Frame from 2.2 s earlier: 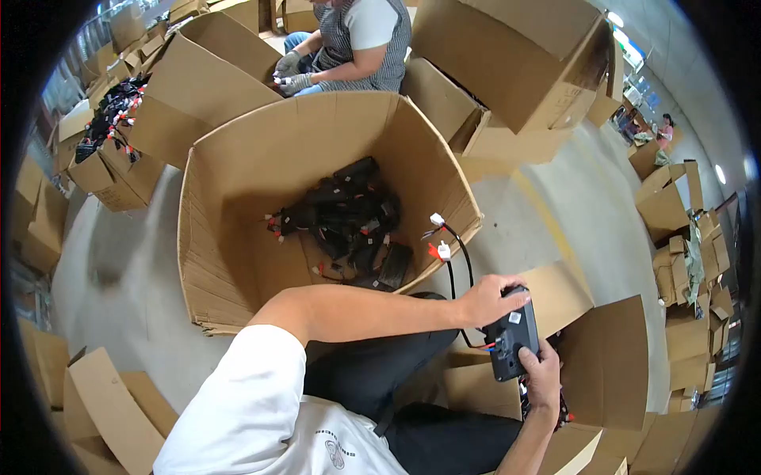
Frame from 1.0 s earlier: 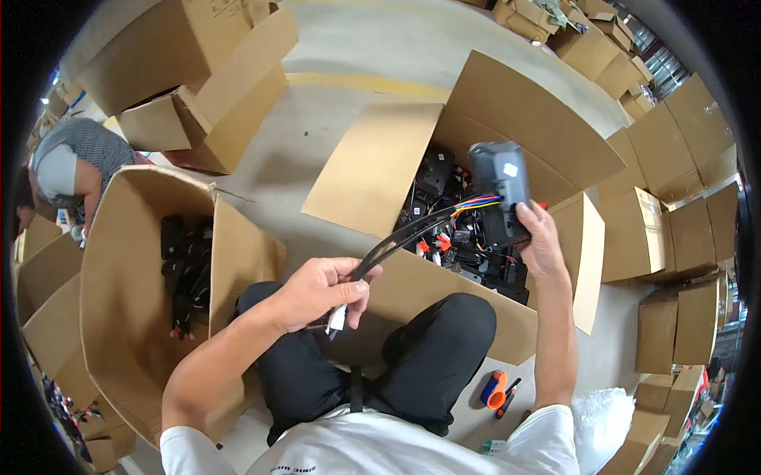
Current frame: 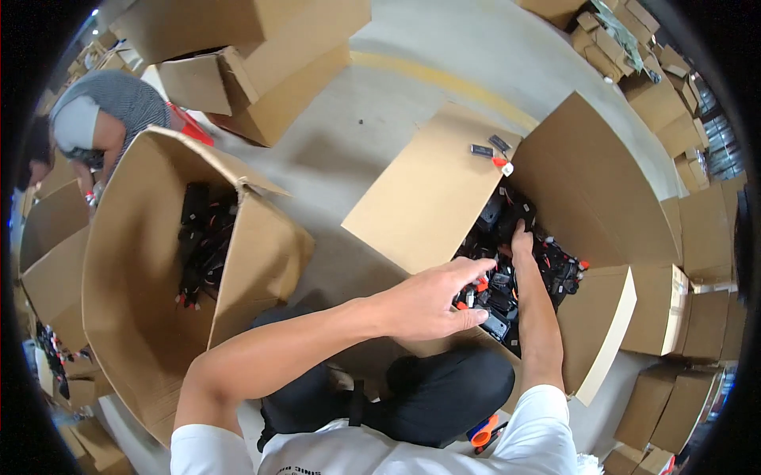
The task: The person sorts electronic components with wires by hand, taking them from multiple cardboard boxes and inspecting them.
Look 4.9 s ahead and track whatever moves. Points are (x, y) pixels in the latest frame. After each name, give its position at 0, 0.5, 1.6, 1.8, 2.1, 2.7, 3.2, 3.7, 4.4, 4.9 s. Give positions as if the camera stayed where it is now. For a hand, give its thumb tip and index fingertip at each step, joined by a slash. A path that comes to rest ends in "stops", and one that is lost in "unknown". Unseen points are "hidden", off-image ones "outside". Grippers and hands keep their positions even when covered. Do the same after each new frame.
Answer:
black display unit with wires: hidden hidden (189, 246) (218, 282) (181, 288) (214, 301) (201, 326) (212, 220) (225, 265) (232, 310)
black display unit with wires: hidden (174, 213) (174, 213) (174, 213) (174, 213) (174, 213) (185, 221) (130, 257) (240, 374) (324, 375)
left hand: (483, 316)/(489, 261) (429, 307)/(425, 295) (192, 255)/(183, 248) (215, 293)/(215, 284) (174, 302)/(179, 291) (176, 216)/(180, 216) (196, 221)/(186, 215) (129, 254)/(130, 237) (271, 396)/(248, 347) (317, 397)/(322, 368)
right hand: (524, 219)/(527, 225) (468, 264)/(469, 262) (476, 287)/(474, 297) (473, 284)/(473, 291) (424, 258)/(427, 256) (224, 307)/(229, 279) (214, 341)/(213, 294) (234, 251)/(249, 207) (347, 313)/(333, 278) (323, 379)/(353, 303)

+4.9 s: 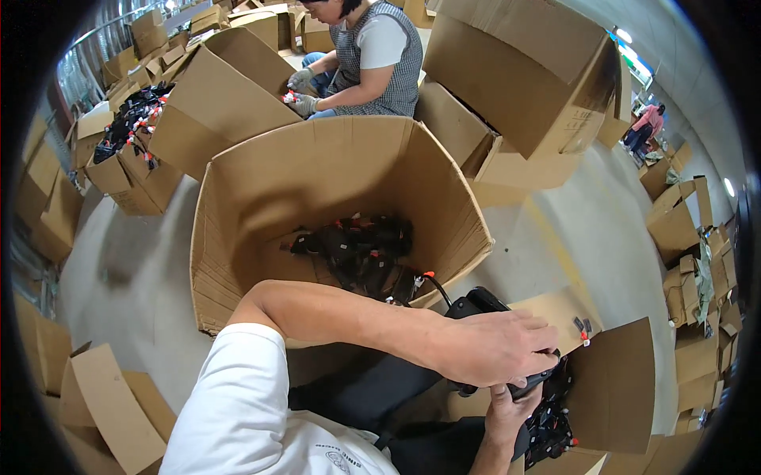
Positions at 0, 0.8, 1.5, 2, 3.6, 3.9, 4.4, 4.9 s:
black display unit with wires: (478, 308) (567, 374) (523, 399) (562, 421) hidden hidden hidden hidden
black display unit with wires: (518, 374) (534, 385) (508, 415) (555, 436) hidden hidden hidden hidden
left hand: (516, 381)/(547, 362) (551, 347)/(545, 336) (517, 371)/(510, 379) (582, 386)/(562, 377) (514, 349)/(510, 346) (528, 350)/(508, 368) (393, 400)/(380, 381) (401, 405)/(394, 391)
right hand: (498, 381)/(526, 355) (557, 405)/(557, 380) (506, 439)/(545, 424) (526, 459)/(557, 431) (562, 348)/(555, 339) (526, 358)/(519, 368) (510, 372)/(514, 385) (489, 385)/(493, 386)

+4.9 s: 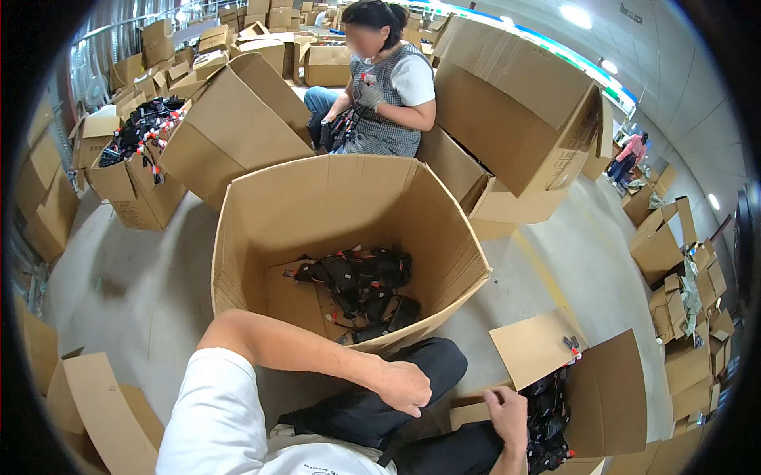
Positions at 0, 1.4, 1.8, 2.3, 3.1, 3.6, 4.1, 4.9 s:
black display unit with wires: hidden (369, 280) (486, 285) (591, 359) (550, 381) (556, 397) (553, 392) (535, 372)
black display unit with wires: (403, 315) (403, 315) (403, 315) (403, 315) (403, 315) (403, 315) (403, 321) (515, 242)
left hand: (415, 413)/(408, 401) (374, 259)/(365, 259) (475, 245)/(484, 253) (450, 377)/(458, 362) (459, 379)/(460, 372) (405, 273)/(401, 273) (407, 319)/(405, 303) (491, 246)/(493, 227)
right hand: (492, 392)/(495, 394) (523, 404)/(515, 409) (487, 347)/(489, 326) (590, 378)/(583, 369) (552, 390)/(555, 385) (559, 407)/(560, 404) (553, 398)/(560, 397) (551, 388)/(548, 378)

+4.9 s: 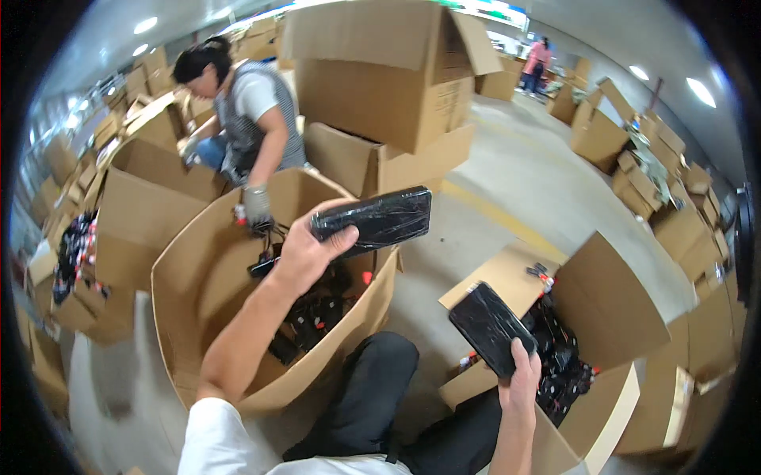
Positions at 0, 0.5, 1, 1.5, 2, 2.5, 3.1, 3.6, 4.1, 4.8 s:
black display unit with wires: (492, 329) (497, 386) (513, 315) (511, 336) hidden hidden hidden hidden hidden hidden
black display unit with wires: (373, 221) (493, 365) (498, 342) (496, 358) (519, 369) (519, 364) stops
left hand: (358, 235)/(357, 211) (453, 393)/(483, 375) (494, 349)/(491, 275) (496, 332)/(494, 299) (508, 314)/(513, 317) (507, 313)/(512, 314) (506, 312)/(512, 315) (512, 310)/(517, 317) stops
right hand: (518, 340)/(511, 329) (530, 338)/(504, 340) (550, 340)/(530, 337) (524, 368)/(513, 354) (544, 382)/(542, 371) stops

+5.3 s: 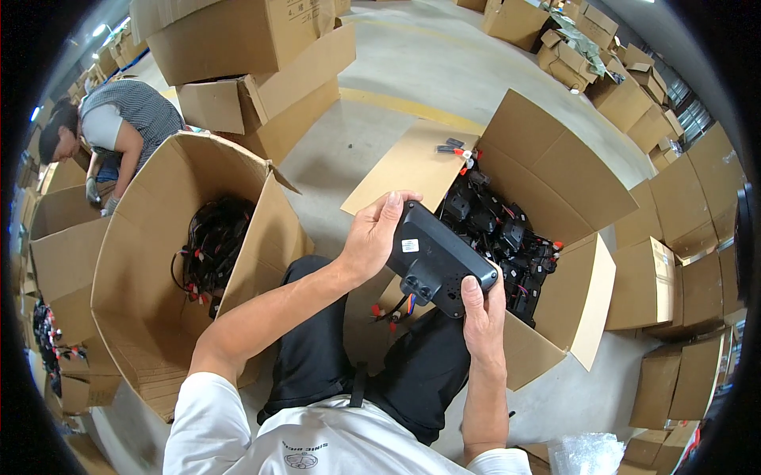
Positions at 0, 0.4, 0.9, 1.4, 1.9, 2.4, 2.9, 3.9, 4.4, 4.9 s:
black display unit with wires: (439, 256) (439, 257) (439, 256) (440, 258) (496, 209) (551, 231) (524, 242) hidden hidden hidden
black display unit with wires: hidden hidden hidden hidden hidden hidden hidden (218, 229) (172, 213) (131, 213)
black display unit with wires: hidden hidden hidden hidden hidden hidden hidden (217, 214) (163, 184) (220, 136)
left hand: (397, 195)/(422, 202) (398, 193)/(420, 205) (396, 193)/(421, 204) (398, 193)/(423, 204) (424, 286)/(435, 266) (467, 104)/(492, 119) (155, 172)/(169, 161) (223, 226)/(222, 223) (153, 230)/(149, 214) (112, 228)/(109, 208)
right hand: (471, 276)/(477, 256) (469, 277)/(478, 257) (469, 277)/(479, 257) (467, 279)/(477, 260) (548, 254)/(526, 229) (564, 240)/(557, 239) (517, 255)/(527, 245) (536, 255)/(541, 257) (407, 209)/(404, 193) (231, 131)/(247, 119)

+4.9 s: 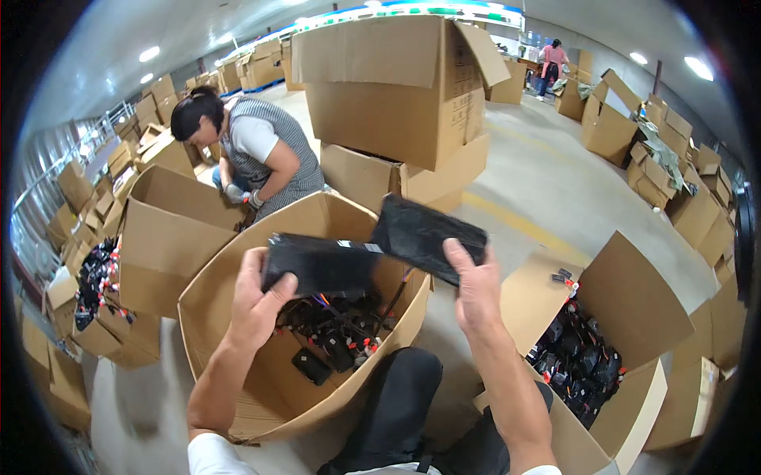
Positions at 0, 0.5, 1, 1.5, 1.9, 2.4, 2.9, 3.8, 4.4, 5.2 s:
black display unit with wires: (321, 266) (401, 231) (505, 320) (663, 296) (634, 338) (611, 375) (601, 378) hidden hidden hidden
black display unit with wires: (430, 239) (451, 236) (496, 349) (646, 313) (632, 358) (617, 380) (607, 378) hidden hidden hidden
pair of black display units with wires: hidden hidden hidden hidden hidden hidden hidden (354, 297) (348, 278) (445, 272)
left hand: (296, 270)/(289, 247) (425, 282)/(397, 233) (493, 356)/(489, 304) (521, 409)/(530, 387) (571, 312)/(578, 302) (523, 304)/(545, 288) (350, 295)/(357, 275) (350, 296)/(346, 286) (326, 286)/(329, 265) (398, 319)/(399, 261)
right hand: (449, 242)/(452, 232) (407, 372)/(456, 287) (546, 321)/(538, 308) (651, 359)/(648, 329) (631, 373)/(626, 371) (615, 384)/(608, 396) (602, 393)/(615, 383) (614, 418)/(607, 427) (542, 345)/(544, 333) (410, 369)/(449, 319)

